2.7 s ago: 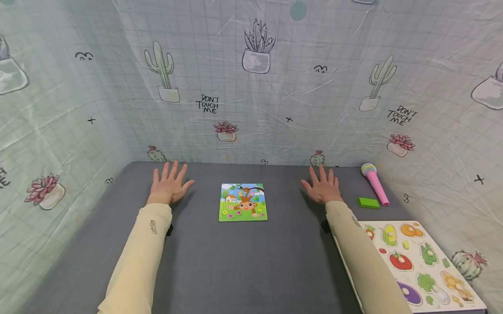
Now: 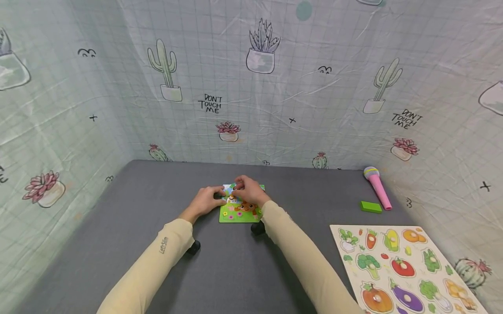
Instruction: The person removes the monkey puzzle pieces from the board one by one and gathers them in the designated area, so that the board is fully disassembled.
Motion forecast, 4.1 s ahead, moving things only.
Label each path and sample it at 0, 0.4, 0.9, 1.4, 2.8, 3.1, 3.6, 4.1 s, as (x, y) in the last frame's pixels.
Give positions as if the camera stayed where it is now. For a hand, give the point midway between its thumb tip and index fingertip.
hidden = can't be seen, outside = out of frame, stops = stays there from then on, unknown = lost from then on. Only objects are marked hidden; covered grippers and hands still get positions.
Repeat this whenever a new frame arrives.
puzzle corner piece with green tree: (229, 189) (230, 189) (270, 182) (275, 182) stops
right hand: (232, 187) (234, 189) (269, 182) (275, 181) (272, 183) (255, 185) (241, 190) (237, 193)

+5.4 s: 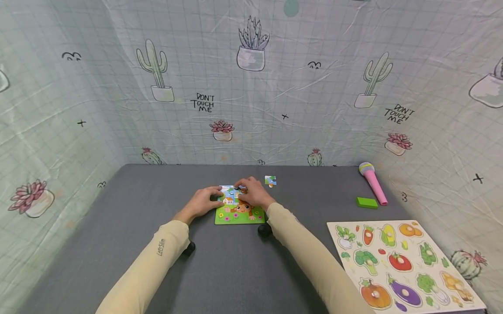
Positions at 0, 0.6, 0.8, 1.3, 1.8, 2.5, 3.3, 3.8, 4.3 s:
puzzle piece with monkey tail: (237, 191) (238, 192) (237, 192) (240, 191) (242, 190) (282, 180) stops
right hand: (234, 193) (237, 192) (237, 192) (240, 190) (242, 189) (284, 177) (287, 180) stops

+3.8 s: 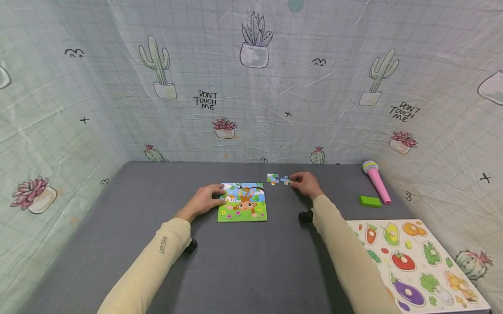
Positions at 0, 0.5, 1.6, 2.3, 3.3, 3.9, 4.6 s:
puzzle corner piece with branch: (256, 190) (256, 190) (256, 190) (256, 190) (254, 191) (255, 188) (291, 173)
right hand: (290, 181) (290, 180) (252, 190) (249, 195) (248, 195) (249, 191) (289, 172)

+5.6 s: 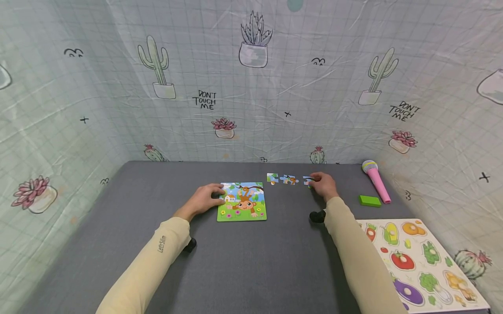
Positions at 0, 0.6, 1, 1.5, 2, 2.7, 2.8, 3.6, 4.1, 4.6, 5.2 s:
puzzle piece with house: (229, 199) (229, 199) (229, 199) (229, 199) (229, 199) (229, 198) (229, 198) (230, 198) (231, 196) (250, 191) (274, 188)
right hand: (309, 180) (307, 181) (282, 177) (233, 196) (231, 199) (231, 199) (231, 198) (229, 199) (227, 199) (250, 189) (275, 188)

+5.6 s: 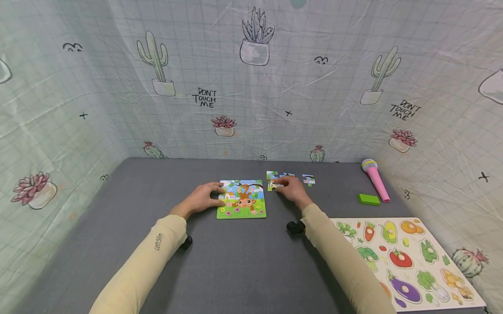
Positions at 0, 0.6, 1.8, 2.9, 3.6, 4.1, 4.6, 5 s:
right hand: (274, 187) (274, 188) (252, 188) (238, 198) (237, 202) (237, 202) (237, 200) (245, 195)

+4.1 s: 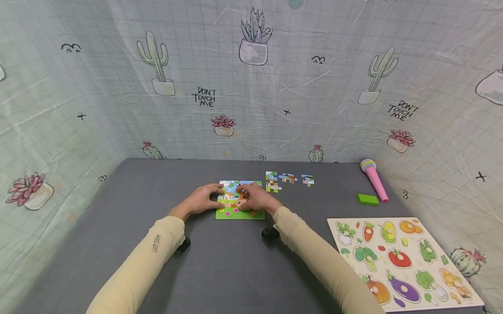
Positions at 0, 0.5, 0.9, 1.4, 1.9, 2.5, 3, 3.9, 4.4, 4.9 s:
puzzle piece with monkey face: (242, 198) (241, 197) (246, 195) (270, 189) (291, 188) stops
right hand: (235, 201) (236, 199) (244, 194) (268, 187) (289, 188) (287, 188) (287, 191) (264, 191) (251, 198) (251, 201)

